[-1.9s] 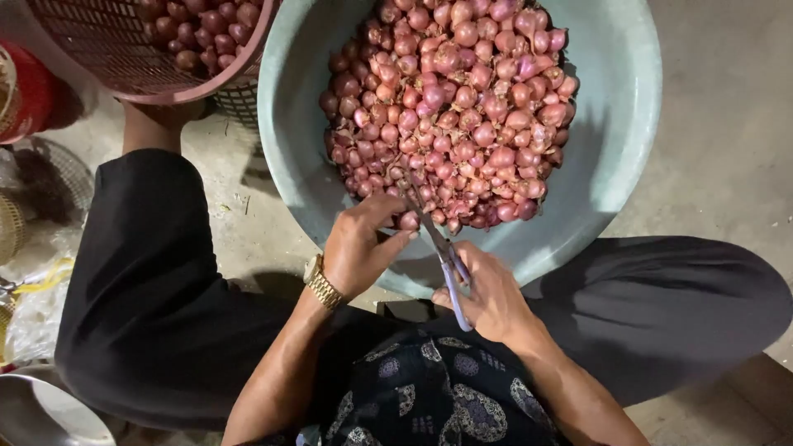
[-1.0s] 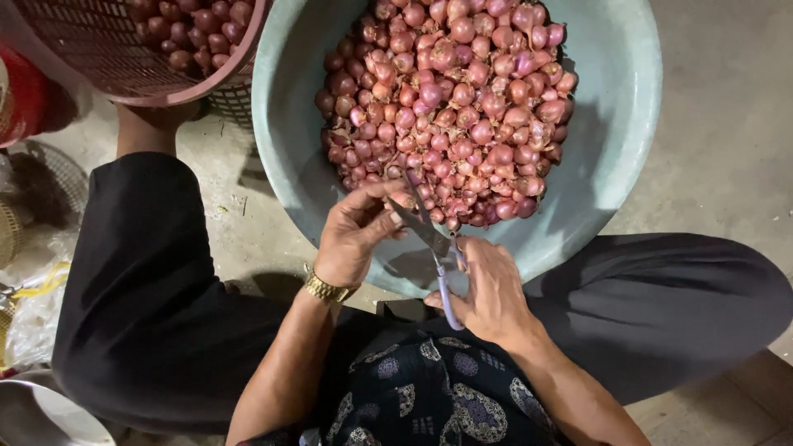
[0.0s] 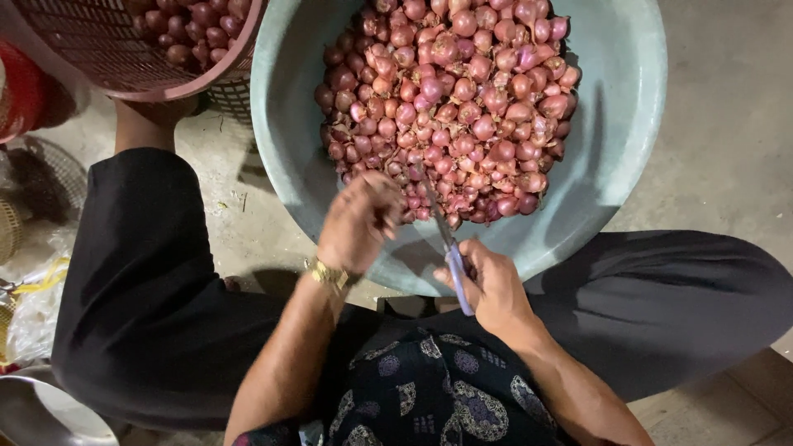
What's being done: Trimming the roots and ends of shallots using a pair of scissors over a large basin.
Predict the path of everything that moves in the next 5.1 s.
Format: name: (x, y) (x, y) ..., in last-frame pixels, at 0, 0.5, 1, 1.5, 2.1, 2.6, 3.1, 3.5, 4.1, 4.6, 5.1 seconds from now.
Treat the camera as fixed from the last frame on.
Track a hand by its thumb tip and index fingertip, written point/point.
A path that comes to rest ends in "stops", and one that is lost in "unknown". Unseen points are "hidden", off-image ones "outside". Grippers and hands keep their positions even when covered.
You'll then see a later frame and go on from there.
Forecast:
handful of red shallots: hidden hidden hidden (395, 189) (393, 198) (391, 200) (398, 218) (400, 216) (390, 207) (405, 206) (395, 200)
left hand: (380, 184)/(393, 182) (376, 189)/(380, 177) (381, 205)/(386, 195) (404, 207)/(398, 164) (421, 216)/(406, 176) (421, 216)/(409, 182) (420, 226)/(390, 225) (416, 223)/(397, 215) (372, 175)/(399, 161) (404, 202)/(415, 188) (392, 210)/(407, 188)
right hand: (438, 276)/(453, 272) (448, 265)/(458, 268) (444, 266)/(456, 269) (435, 275)/(451, 266) (434, 274)/(451, 267) (430, 294)/(445, 261) (425, 290)/(446, 263) (436, 284)/(445, 288) (426, 289)/(449, 260) (428, 283)/(456, 253) (423, 294)/(454, 250)

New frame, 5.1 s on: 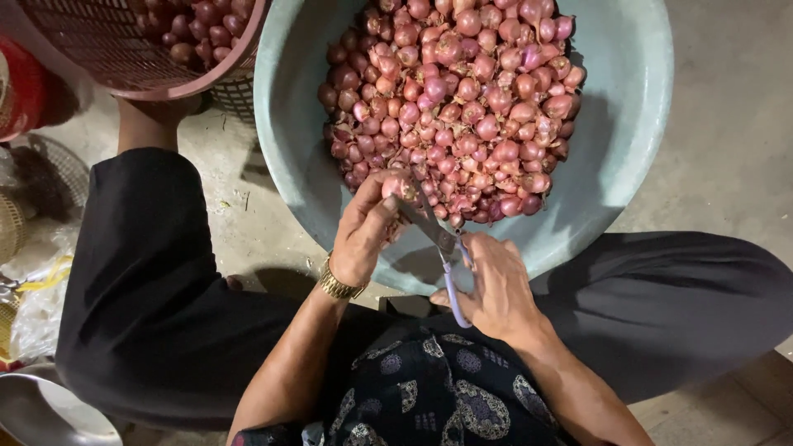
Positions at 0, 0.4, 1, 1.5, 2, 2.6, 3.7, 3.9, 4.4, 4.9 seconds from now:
handful of red shallots: (396, 198) (396, 199) (398, 205) (391, 204) (336, 148) hidden hidden hidden hidden hidden
small red shallot: hidden hidden hidden hidden hidden (379, 188) (404, 217) (406, 216) (402, 214) (393, 194)
left hand: (393, 208)/(408, 186) (402, 203)/(404, 194) (419, 207)/(399, 185) (413, 207)/(391, 183) (349, 151)/(351, 155) (388, 195)/(387, 159) (405, 215)/(404, 204) (397, 212)/(402, 194) (392, 210)/(399, 197) (377, 197)/(387, 176)
right hand: (426, 293)/(456, 248) (431, 280)/(455, 263) (435, 283)/(454, 267) (433, 280)/(460, 270) (440, 273)/(463, 270) (435, 285)/(452, 271) (432, 284)/(448, 269) (434, 278)/(453, 269) stops

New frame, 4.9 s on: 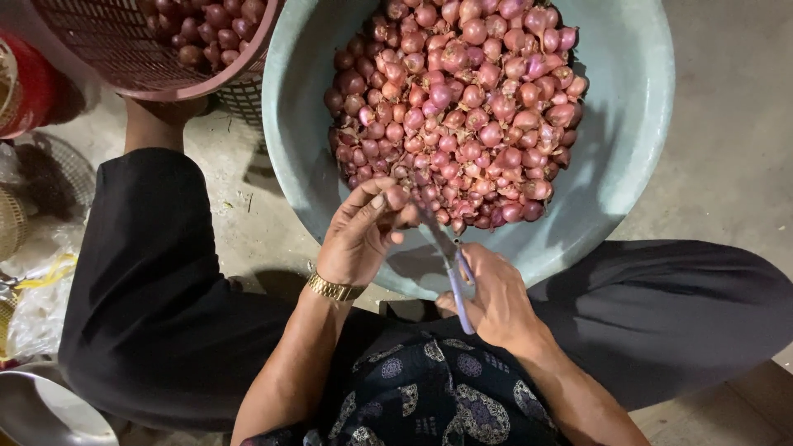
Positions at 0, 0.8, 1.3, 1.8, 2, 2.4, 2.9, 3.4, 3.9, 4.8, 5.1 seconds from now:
scissors with lavender handles: (449, 253) (439, 255) (463, 240) (465, 233) (466, 232) (467, 235) (441, 249) (438, 253) (449, 255) (452, 246) (447, 249)
handful of red shallots: hidden hidden hidden hidden hidden (397, 190) (390, 221) (392, 219) (384, 226) hidden hidden
left hand: (380, 201)/(390, 180) (378, 188)/(395, 213) (342, 143)/(346, 162) (398, 214)/(393, 195) (391, 200)/(389, 188) (413, 208)/(410, 177) (420, 237)/(410, 213) (412, 236)/(402, 208) (371, 192)/(391, 181) (331, 141)/(355, 154) (312, 133)/(307, 138)
right hand: (436, 288)/(455, 269) (435, 294)/(449, 287) (452, 269)/(459, 278) (458, 263)/(459, 275) (458, 263)/(459, 274) (449, 268)/(456, 268) (429, 289)/(456, 266) (431, 291)/(457, 277) (435, 296)/(458, 273) (448, 274)/(448, 287) (446, 280)/(444, 287)

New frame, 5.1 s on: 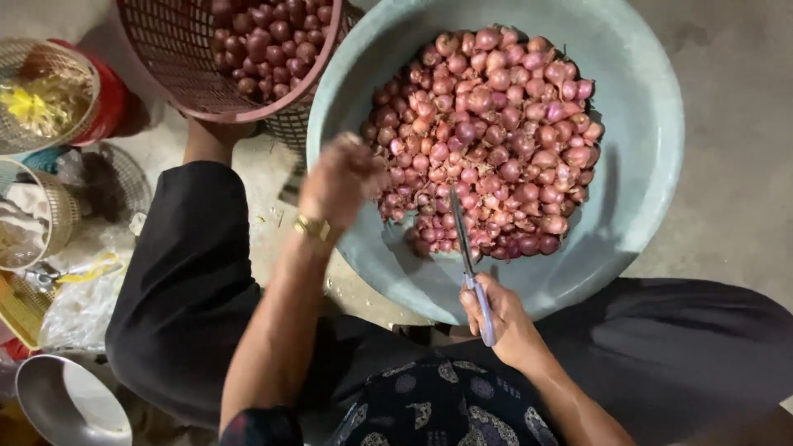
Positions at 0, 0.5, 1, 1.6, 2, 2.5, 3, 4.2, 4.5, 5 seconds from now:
scissors with lavender handles: (468, 268) (463, 269) (467, 267) (472, 270) (466, 263) (474, 265) (496, 257) (476, 266) (466, 269) (465, 271)
handful of red shallots: hidden hidden hidden hidden hidden hidden hidden (436, 217) (417, 222) (425, 236)
left hand: (355, 150)/(352, 153) (423, 227)/(428, 205) (438, 241)/(431, 212) (414, 213)/(425, 206) (421, 214)/(418, 210) (414, 198)/(408, 199) (421, 244)/(431, 210) (432, 225)/(441, 196) (435, 232)/(408, 185) (437, 246)/(419, 201)
right hand: (465, 297)/(463, 305) (447, 316)/(468, 293) (447, 307)/(482, 288) (463, 301)/(473, 291) (446, 307)/(482, 279) (461, 292)/(478, 298) (481, 278)/(486, 292) (466, 299)/(472, 285) (457, 311)/(472, 286) (458, 306)/(476, 297)

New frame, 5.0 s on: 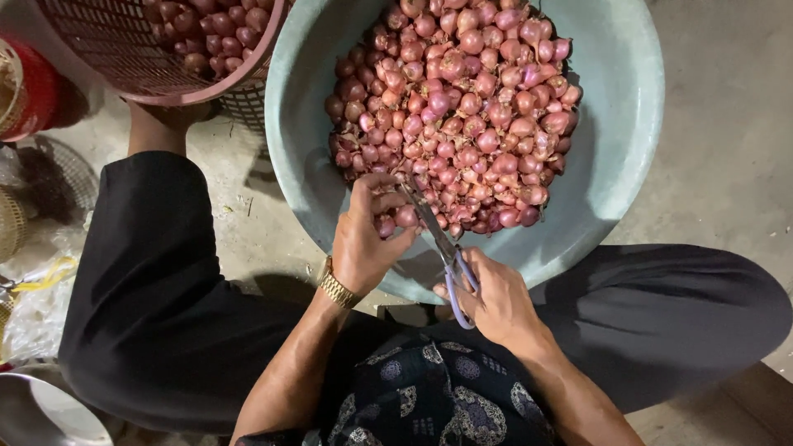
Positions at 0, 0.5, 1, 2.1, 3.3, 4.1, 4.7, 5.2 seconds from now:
pink-purple shallot: hidden hidden hidden (400, 190) (407, 208) (395, 201) (405, 209) (410, 208)
left hand: (415, 229)/(392, 183) (423, 223)/(417, 202) (401, 204)/(412, 189) (392, 202)/(400, 167) (410, 215)/(404, 191) (391, 203)/(392, 177) (414, 220)/(403, 189) (413, 212)/(408, 190)

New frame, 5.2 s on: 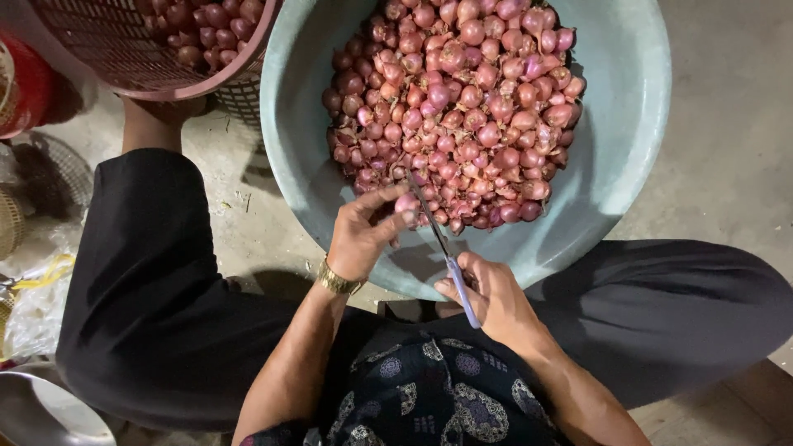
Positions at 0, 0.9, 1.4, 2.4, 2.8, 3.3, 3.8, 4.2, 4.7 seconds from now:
scissors with lavender handles: (447, 255) (461, 235) (450, 234) (440, 242) (444, 244) (446, 245) (442, 246) stops
pink-purple shallot: hidden hidden hidden (408, 227) (403, 203) (409, 216) (397, 207) (404, 211) (400, 212)
left hand: (409, 210)/(404, 187) (397, 212)/(397, 211) (409, 192)/(406, 162) (415, 230)/(406, 234) (407, 216)/(405, 188) (410, 225)/(414, 219) (399, 212)/(413, 192) (397, 233)/(411, 194) (401, 228)/(414, 217)
right hand: (438, 285)/(451, 286) (447, 259)/(458, 268) (440, 269)/(452, 268) (423, 292)/(458, 262) (433, 285)/(455, 272) (435, 289)/(457, 264) (433, 288)/(452, 275) (419, 293)/(459, 262) (430, 292)/(450, 265)

